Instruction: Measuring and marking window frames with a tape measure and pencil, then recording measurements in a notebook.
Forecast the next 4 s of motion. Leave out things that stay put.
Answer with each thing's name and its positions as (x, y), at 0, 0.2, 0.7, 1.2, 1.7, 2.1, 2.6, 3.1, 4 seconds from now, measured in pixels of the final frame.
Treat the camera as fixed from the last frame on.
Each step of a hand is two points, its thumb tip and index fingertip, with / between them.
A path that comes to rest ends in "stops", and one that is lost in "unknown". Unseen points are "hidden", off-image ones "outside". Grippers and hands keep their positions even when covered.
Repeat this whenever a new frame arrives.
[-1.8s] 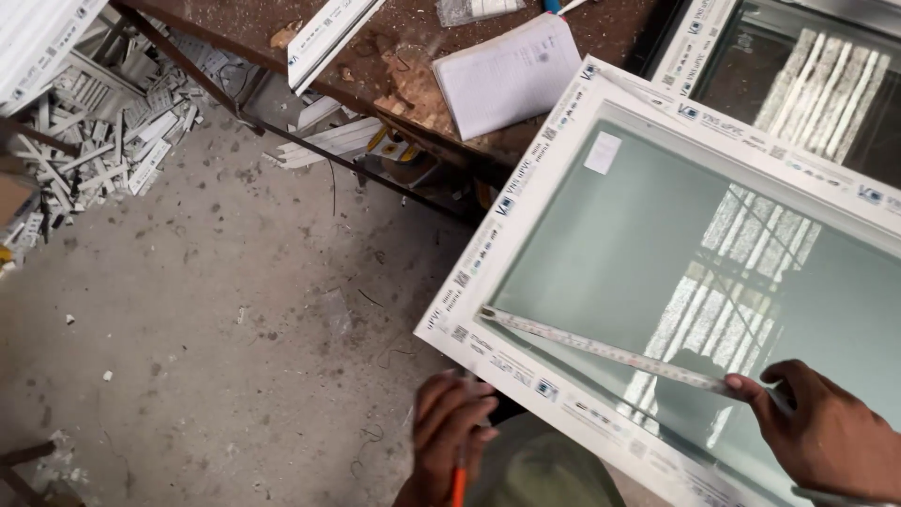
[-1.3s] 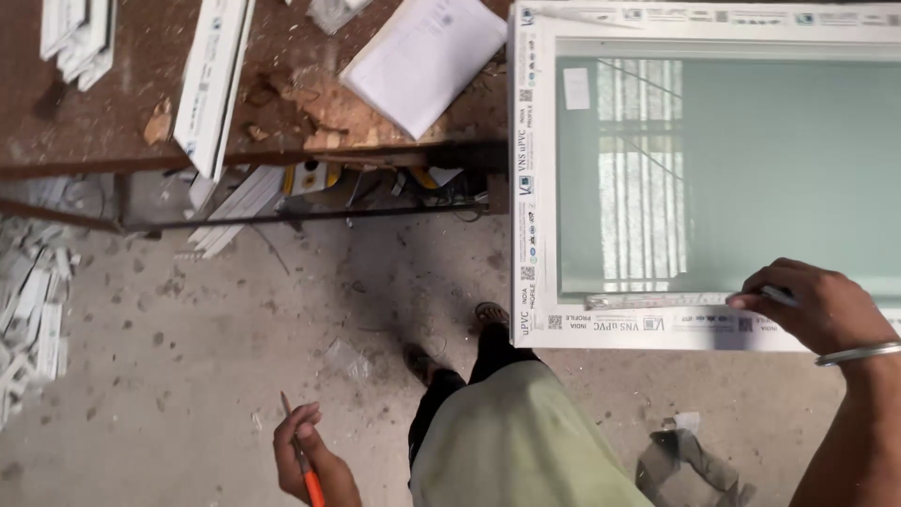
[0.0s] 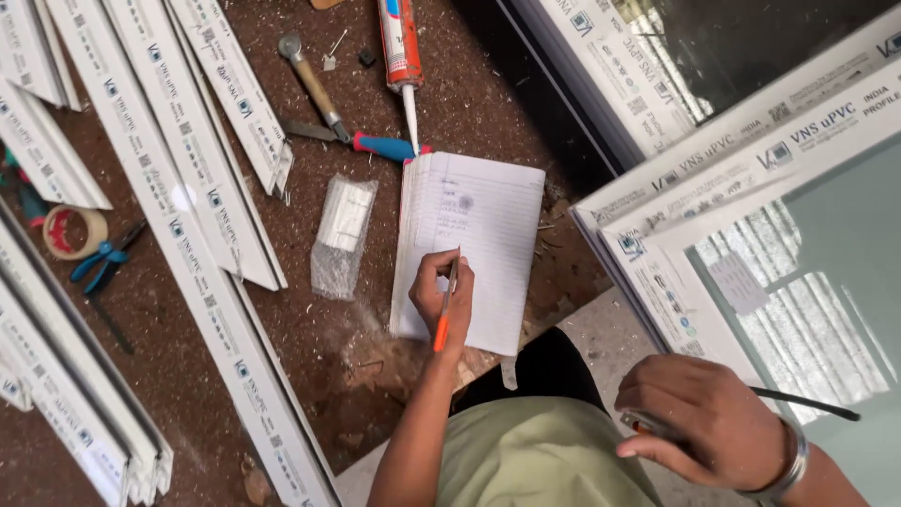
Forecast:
tape measure: (648, 424) hidden hidden hidden hidden hidden hidden hidden (661, 499)
orange pen: (446, 306) (447, 274) (446, 286) (448, 282) (442, 280) (446, 281) (439, 284) (439, 285) hidden
left hand: (463, 257)/(457, 249) (465, 241)/(461, 235) (460, 240)/(454, 242) (454, 237)/(451, 240) (455, 238)/(450, 240) (456, 237)/(452, 238) (459, 240)/(453, 241) (466, 241)/(465, 240) (497, 223)/(490, 222)
right hand: (624, 452)/(633, 411) (573, 408)/(587, 377) (560, 372)/(577, 350) (557, 353)/(575, 339) (557, 355)/(576, 341) (559, 354)/(576, 339) (561, 353)/(577, 337) (569, 351)/(577, 319) (706, 493)/(689, 473)

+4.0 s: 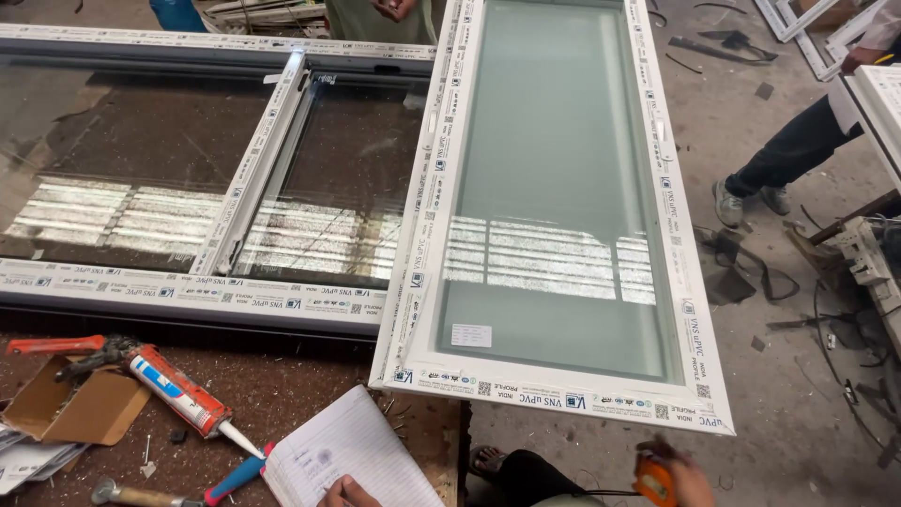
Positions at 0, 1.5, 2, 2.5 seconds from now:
white window sash with frosted glass: (549, 176) (538, 192) (533, 194) (527, 210)
left hand: (343, 472)/(340, 476) (409, 337)/(367, 324) (406, 344)/(368, 322) (414, 342)/(372, 322)

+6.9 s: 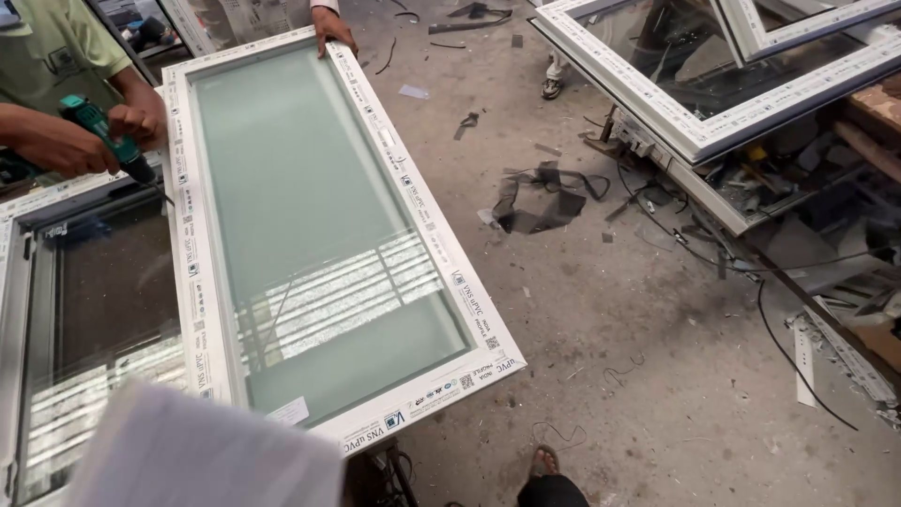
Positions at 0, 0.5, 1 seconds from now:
lined notebook: hidden (396, 427) (702, 409)

